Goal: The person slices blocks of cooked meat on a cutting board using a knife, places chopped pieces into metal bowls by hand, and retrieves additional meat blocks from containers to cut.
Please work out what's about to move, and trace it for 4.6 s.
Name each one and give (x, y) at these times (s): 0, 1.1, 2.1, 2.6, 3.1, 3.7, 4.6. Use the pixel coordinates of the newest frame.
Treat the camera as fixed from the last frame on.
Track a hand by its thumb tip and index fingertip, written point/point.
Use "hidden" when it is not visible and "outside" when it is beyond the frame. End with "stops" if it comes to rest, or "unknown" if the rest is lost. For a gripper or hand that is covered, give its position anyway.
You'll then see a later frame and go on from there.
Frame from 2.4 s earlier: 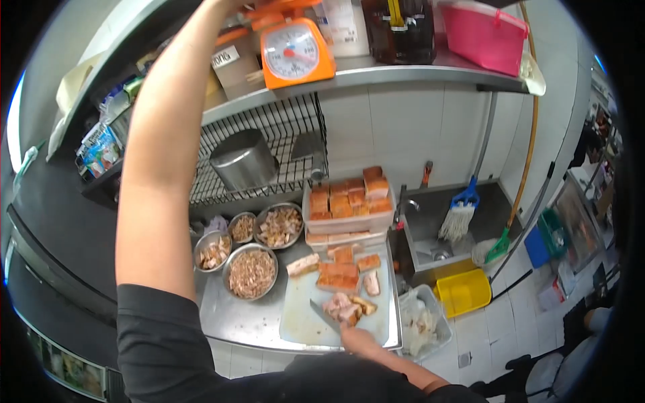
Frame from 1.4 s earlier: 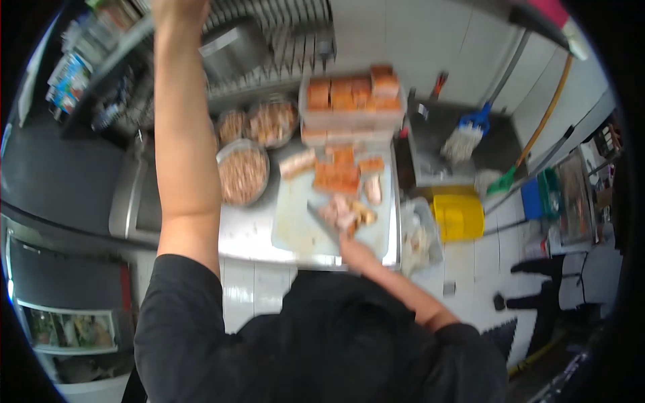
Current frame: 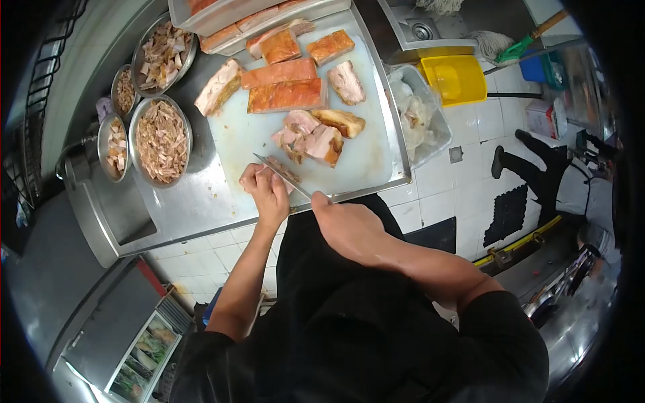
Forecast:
large kitchen knife: (286, 178) (291, 176) (296, 173) hidden hidden (280, 159) (297, 160)
square block of roast pork: (272, 173) (157, 214) hidden hidden hidden (266, 171) (231, 150)
left hand: (276, 173)/(272, 166) (122, 239)/(136, 179) unknown
right hand: (322, 207)/(323, 201) (326, 198)/(321, 174) (329, 192)/(319, 163) unknown

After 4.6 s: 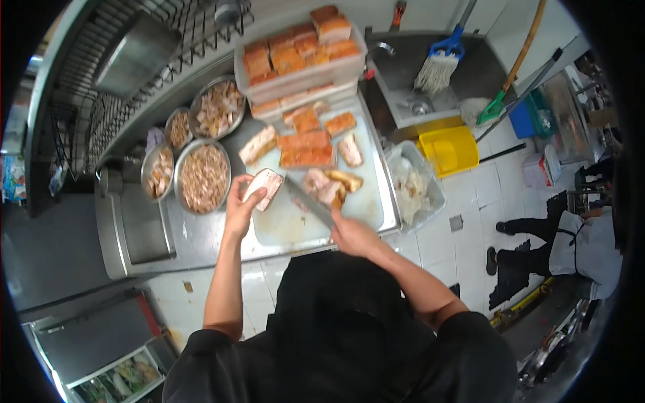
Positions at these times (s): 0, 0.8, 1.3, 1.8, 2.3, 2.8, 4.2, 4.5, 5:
large kitchen knife: (311, 204) (347, 201) (387, 200) (365, 196) (301, 217) (272, 217) (270, 220) (264, 209) (263, 198)
square block of roast pork: (265, 187) (317, 39) hidden hidden hidden hidden hidden hidden hidden
thick pork chunk with browned skin: (334, 193) (334, 195) (334, 197) (278, 202) (273, 210) (272, 212) (280, 211) stops
left hand: (266, 187)/(253, 172) (336, 41)/(326, 36) (333, 211)/(339, 179) (299, 210)/(276, 187) (278, 220)/(261, 199) (270, 216)/(260, 204) (270, 211)/(265, 201) stops
right hand: (333, 230)/(334, 213) (364, 230)/(371, 222) (401, 225)/(407, 215) (383, 218)/(387, 207) (319, 241)/(323, 234) (288, 250)/(293, 240) (289, 255)/(293, 248) (284, 242)/(285, 231) (285, 234)/(287, 222)

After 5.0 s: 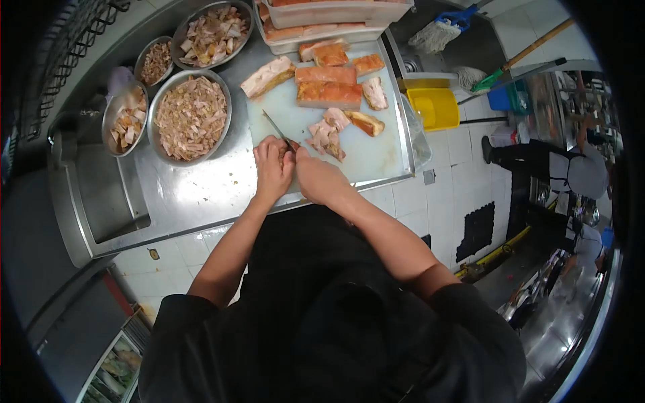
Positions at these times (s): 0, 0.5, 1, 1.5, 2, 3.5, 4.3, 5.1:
large kitchen knife: (282, 136) (295, 156) (320, 146) (318, 152) (306, 155) (322, 149) (313, 152) (334, 156)
thick pork chunk with browned skin: (289, 148) (279, 154) (269, 165) (275, 164) (289, 171) (279, 153) (274, 157) (273, 118)
left hand: (289, 154)/(283, 144) (283, 156)/(280, 147) (280, 164)/(255, 152) (281, 173)/(261, 144) (296, 176)/(283, 158) (284, 169)/(275, 136) (284, 166)/(263, 144) (300, 177)/(301, 167)
right hand: (311, 179)/(311, 165) (315, 189)/(314, 179) (342, 178)/(342, 165) (341, 179)/(341, 168) (332, 188)/(335, 174) (341, 174)/(344, 157) (339, 175)/(335, 158) (359, 184)/(363, 176)

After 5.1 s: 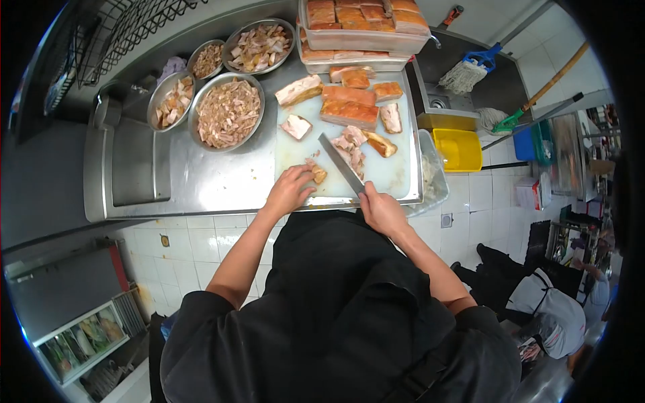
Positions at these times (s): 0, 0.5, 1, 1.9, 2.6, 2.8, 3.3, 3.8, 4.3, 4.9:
large kitchen knife: (344, 166) (325, 173) (311, 156) (309, 158) (306, 155) (313, 157) (351, 181) (310, 169) (324, 177) (355, 163)
left hand: (311, 182)/(313, 173) (317, 175)/(317, 168) (315, 177)/(316, 167) (309, 180)/(315, 172) (306, 178)/(311, 172) (307, 175)/(310, 171) (323, 172)/(307, 149) (292, 141)/(281, 128) (233, 107)/(221, 96) (320, 182)/(320, 174)
right hand: (363, 195)/(368, 190) (348, 198)/(348, 193) (339, 188)/(338, 183) (332, 188)/(328, 168) (324, 187)/(326, 168) (333, 186)/(335, 168) (360, 200)/(366, 193) (313, 188)/(318, 180) (343, 196)/(345, 189) (371, 193)/(376, 188)

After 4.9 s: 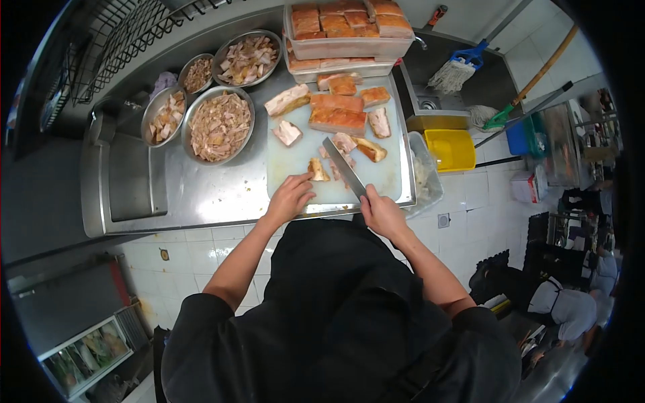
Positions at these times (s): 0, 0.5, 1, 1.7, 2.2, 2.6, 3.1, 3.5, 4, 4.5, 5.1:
large kitchen knife: (346, 169) (317, 170) (310, 168) (306, 169) (311, 162) (317, 172) (330, 197) (384, 191) (358, 180) (354, 180) (345, 161)
golden-edged pork slice: (319, 169) (311, 177) (312, 180) (306, 180) (303, 181) (328, 172) (328, 176) hidden hidden hidden hidden
left hand: (312, 190)/(312, 182) (304, 182)/(305, 176) (304, 183)/(307, 178) (300, 184)/(303, 183) (299, 179)/(303, 173) (311, 185)/(312, 174) (320, 171)/(319, 167) (329, 188)/(334, 174) (334, 177)/(341, 169) (329, 181)/(335, 174) (328, 159)/(325, 145)
right hand: (363, 198)/(368, 193) (339, 196)/(341, 185) (335, 196)/(335, 188) (324, 198)/(326, 190) (326, 191)/(332, 182) (344, 193)/(346, 183) (352, 213)/(355, 200) (391, 220)/(396, 215) (370, 212)/(376, 207) (374, 211)/(377, 205) (365, 191)/(366, 184)

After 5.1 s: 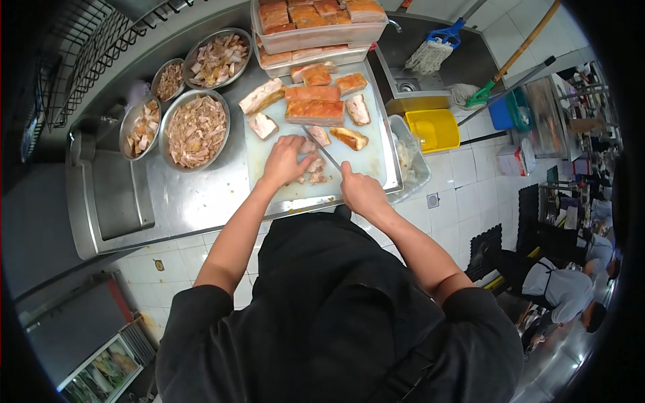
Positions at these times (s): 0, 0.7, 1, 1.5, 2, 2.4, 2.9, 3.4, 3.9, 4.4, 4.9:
large kitchen knife: (326, 153) (310, 142) (310, 146) (301, 145) (301, 149) (300, 149) (346, 167) (323, 166) (346, 165) (282, 177) (270, 168)
pink pork piece with browned underside: (319, 135) (319, 135) (319, 135) (319, 135) (319, 135) (319, 135) (319, 135) (319, 135) (294, 135) (277, 189) (280, 189)
left hand: (308, 153)/(303, 138) (307, 158)/(310, 148) (305, 158)/(307, 149) (300, 161)/(302, 156) (299, 162)/(300, 157) (296, 165)/(297, 160) (310, 193)/(312, 143) (309, 180)/(299, 150) (295, 143)/(290, 136) (272, 194)/(272, 184) (269, 188)/(276, 184)
right hand: (349, 182)/(349, 174) (336, 165)/(336, 162) (334, 171)/(334, 166) (329, 168)/(328, 162) (328, 172)/(328, 165) (320, 175)/(324, 168) (373, 195)/(373, 187) (353, 191)/(352, 183) (361, 191)/(367, 188) (309, 203)/(309, 191) (297, 190)/(298, 184)

